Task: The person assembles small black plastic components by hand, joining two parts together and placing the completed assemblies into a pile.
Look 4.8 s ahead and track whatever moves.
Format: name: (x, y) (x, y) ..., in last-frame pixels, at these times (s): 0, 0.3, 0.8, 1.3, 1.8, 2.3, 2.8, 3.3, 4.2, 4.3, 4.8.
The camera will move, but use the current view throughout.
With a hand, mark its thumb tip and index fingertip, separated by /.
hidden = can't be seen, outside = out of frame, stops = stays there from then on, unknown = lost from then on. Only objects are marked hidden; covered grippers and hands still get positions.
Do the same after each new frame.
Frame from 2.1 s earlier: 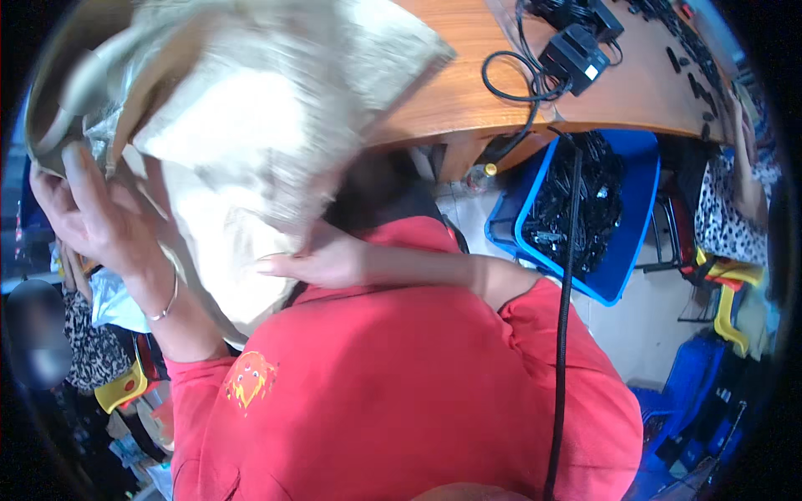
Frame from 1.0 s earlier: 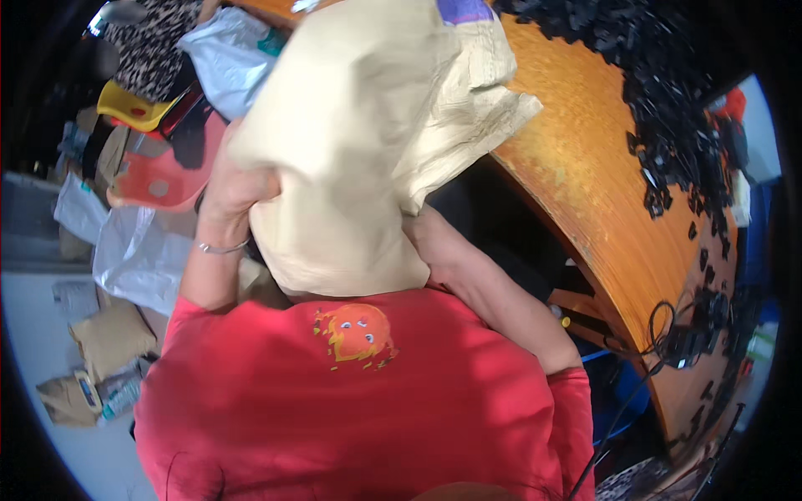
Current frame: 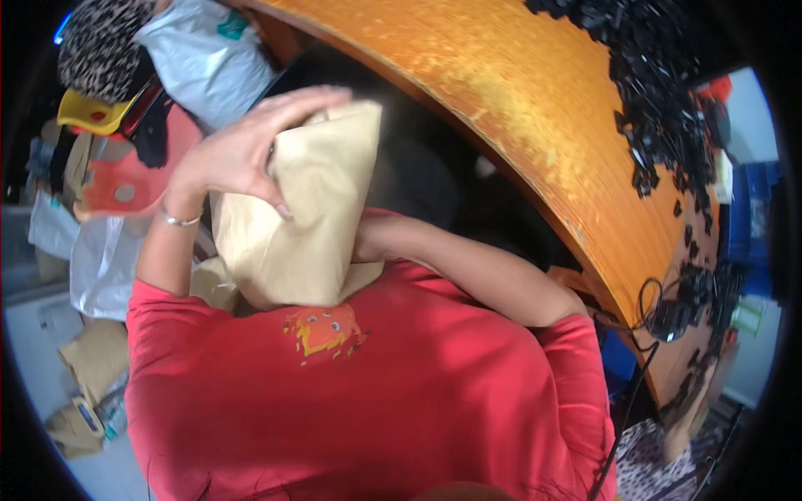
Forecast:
large brown paper sack: (303, 213) (384, 225) (462, 227) (468, 232) hidden hidden hidden hidden hidden hidden hidden
left hand: (298, 218)/(341, 107) (401, 187)/(409, 174) unknown
right hand: (302, 255)/(292, 239) (412, 247)/(395, 223) (563, 276)/(539, 258) (516, 194)/(519, 189) (526, 238)/(532, 227) (519, 211)/(527, 201) (533, 320)/(534, 302) (640, 146)/(650, 136) (609, 111)/(615, 102) (599, 115)/(606, 109) (584, 112)/(600, 107)

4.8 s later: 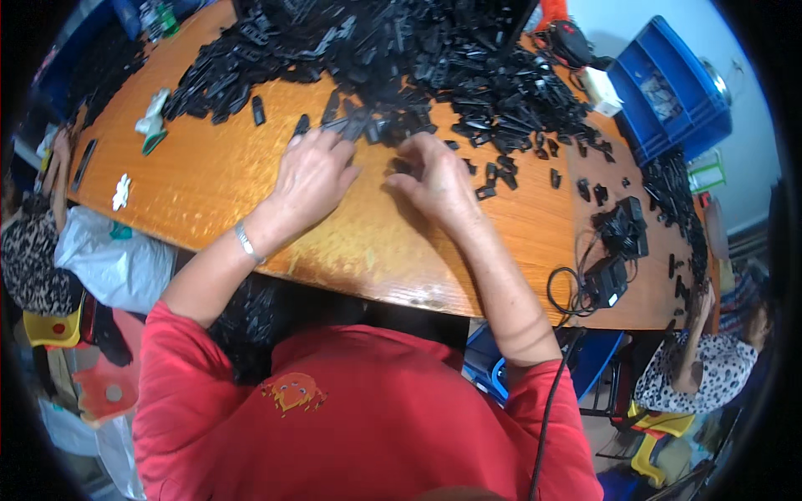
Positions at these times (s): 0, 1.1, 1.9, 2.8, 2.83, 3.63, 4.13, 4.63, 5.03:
long black plastic clip base: hidden (359, 196) (350, 201) (343, 231) stops
small black plastic clip lever: (403, 165) (411, 183) (372, 193) (353, 230) stops
long black plastic clip base: hidden hidden hidden (301, 166) (302, 164) (321, 181) (323, 196) (322, 189) (340, 221)
small black plastic clip lever: hidden hidden hidden (441, 187) (438, 187) (382, 204) (372, 191) (358, 188) (368, 220)
left hand: (356, 170)/(349, 156) (349, 203)/(342, 198) (346, 209)/(341, 195) (319, 167)/(317, 147) (321, 167)/(320, 147) (365, 177)/(367, 141) (339, 195)/(336, 183) (342, 197)/(342, 187) (353, 163)/(349, 166)
right hand: (392, 180)/(407, 161) (416, 191)/(426, 179) (391, 206)/(390, 186) (451, 192)/(454, 177) (448, 192)/(450, 178) (401, 211)/(399, 193) (390, 206)/(391, 189) (371, 199)/(368, 185) (451, 170)/(457, 156)

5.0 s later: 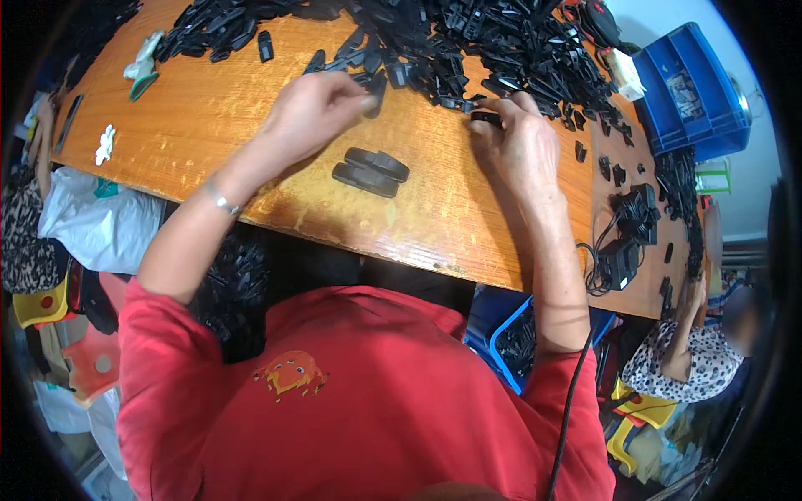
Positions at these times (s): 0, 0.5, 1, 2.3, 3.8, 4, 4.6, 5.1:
long black plastic clip base: (375, 95) (398, 112) (396, 121) (382, 116) (386, 160) stops
small black plastic clip lever: (486, 119) (481, 122) (443, 137) (438, 130) (406, 159) stops
long black plastic clip base: hidden hidden hidden hidden (368, 75) (371, 88) (379, 106) (385, 122)
small black plastic clip lever: hidden hidden hidden hidden (471, 108) (459, 112) (450, 128) (462, 145)
left hand: (374, 107)/(366, 111) (392, 113)/(378, 103) (387, 118)/(389, 104) (395, 124)/(399, 99) (349, 86)/(348, 71) (362, 88)/(354, 79) (382, 128)/(393, 111) (373, 122)/(380, 105)
right hand: (479, 126)/(486, 113) (475, 131)/(485, 116) (438, 152)/(445, 135) (430, 147)/(438, 126) (463, 119)/(467, 104) (463, 120)/(467, 107) (451, 139)/(455, 117) (461, 155)/(462, 142)

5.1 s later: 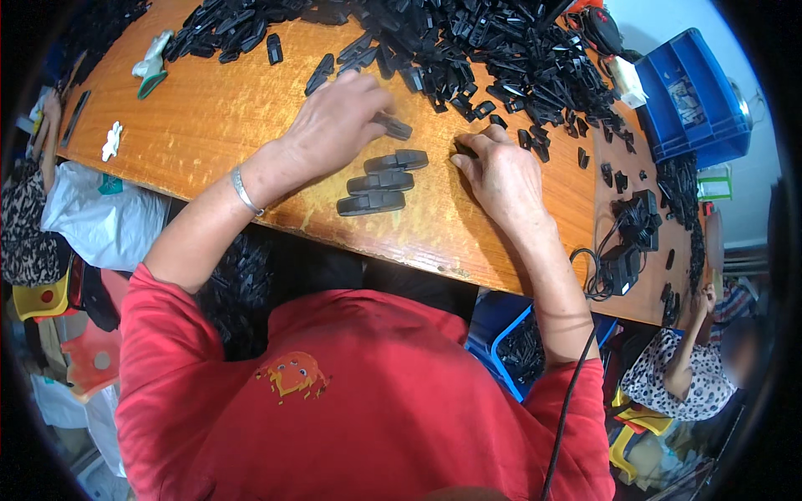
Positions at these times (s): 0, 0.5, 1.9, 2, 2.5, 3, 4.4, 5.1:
long black plastic clip base: (390, 125) (390, 125) (391, 150) stops
small black plastic clip lever: (465, 149) (445, 128) (411, 151) stops
long black plastic clip base: hidden hidden (402, 98) (405, 111) (404, 116) (407, 117) (400, 138) (400, 138)
small black plastic clip lever: hidden hidden (455, 118) (453, 116) (461, 135) (432, 115) (420, 140) (420, 140)
small black plastic clip lever: hidden hidden hidden hidden hidden hidden (445, 115) (416, 99)
left hand: (378, 125)/(385, 109) (371, 127)/(367, 112) (387, 106)/(381, 96) (386, 114)/(383, 101) (388, 118)/(383, 104) (390, 118)/(386, 106) (378, 101)/(380, 84) (375, 104)/(373, 92)
right hand: (464, 159)/(465, 146) (445, 142)/(451, 125) (456, 123)/(462, 110) (452, 124)/(460, 112) (463, 142)/(464, 132) (433, 132)/(434, 110) (452, 122)/(456, 115) (419, 109)/(423, 94)

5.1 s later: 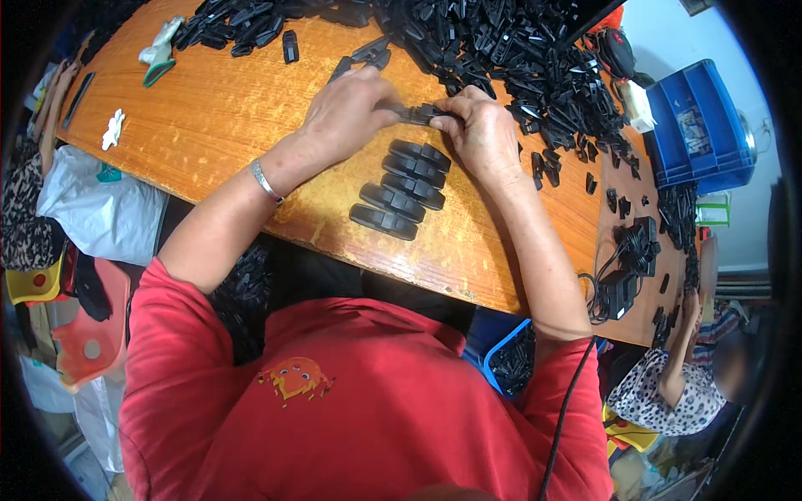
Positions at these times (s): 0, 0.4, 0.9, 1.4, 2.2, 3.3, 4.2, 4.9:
long black plastic clip base: (414, 115) (406, 111) (397, 133) stops
small black plastic clip lever: (435, 114) (421, 112) (417, 135) stops
long black plastic clip base: hidden hidden (342, 71) (405, 93) (404, 105) (403, 101) (399, 119) (399, 119)
small black plastic clip lever: hidden hidden (456, 113) (445, 118) (447, 115) (420, 105) (419, 120) (419, 120)
long black plastic clip base: hidden hidden hidden hidden (398, 70) (398, 70) (398, 81) (400, 88)
small black plastic clip lever: hidden hidden hidden hidden hidden hidden (447, 86) (450, 120)
left hand: (391, 115)/(390, 102) (398, 118)/(394, 107) (345, 82)/(337, 59) (397, 100)/(406, 82) (387, 104)/(387, 90) (392, 105)/(392, 93) (402, 83)/(394, 82) (393, 80)/(403, 65)
right hand: (436, 124)/(441, 109) (422, 121)/(424, 110) (454, 120)/(464, 109) (448, 122)/(449, 117) (444, 131)/(452, 113) (414, 112)/(416, 98) (445, 94)/(455, 81) (453, 129)/(461, 120)

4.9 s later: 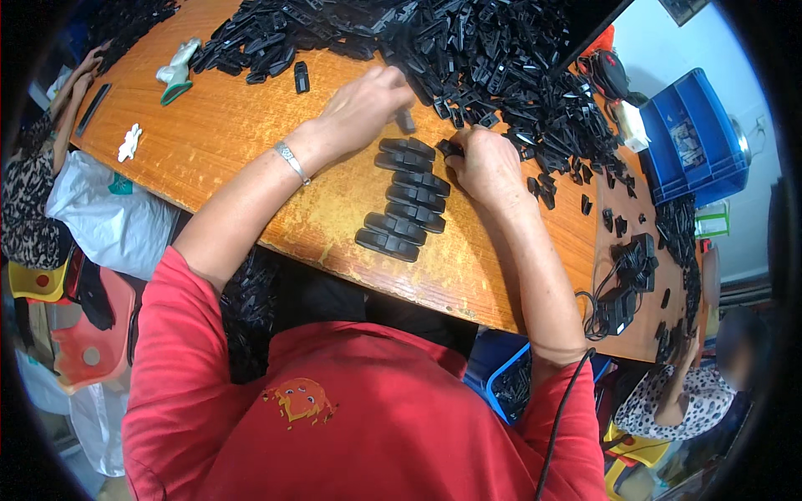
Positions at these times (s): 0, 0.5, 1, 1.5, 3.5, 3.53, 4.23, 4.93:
long black plastic clip base: (403, 119) (413, 128) (409, 133) (396, 139) hidden hidden hidden hidden
small black plastic clip lever: (450, 149) (433, 126) (421, 133) (410, 140) hidden hidden hidden hidden
bunch of black plastic clip parts: (248, 50) (248, 50) (248, 50) (248, 50) (269, 43) (271, 41) (310, 62) (325, 109)
left hand: (397, 111)/(406, 96) (394, 128)/(389, 116) (398, 130)/(397, 119) (417, 256)/(437, 187) (250, 20)/(232, 18) (251, 21)/(235, 19) (298, 39)/(286, 33) (223, 47)/(216, 45)
right hand: (453, 157)/(460, 148) (434, 139)/(437, 123) (424, 142)/(425, 128) (411, 143)/(403, 125) (489, 175)/(491, 150) stops

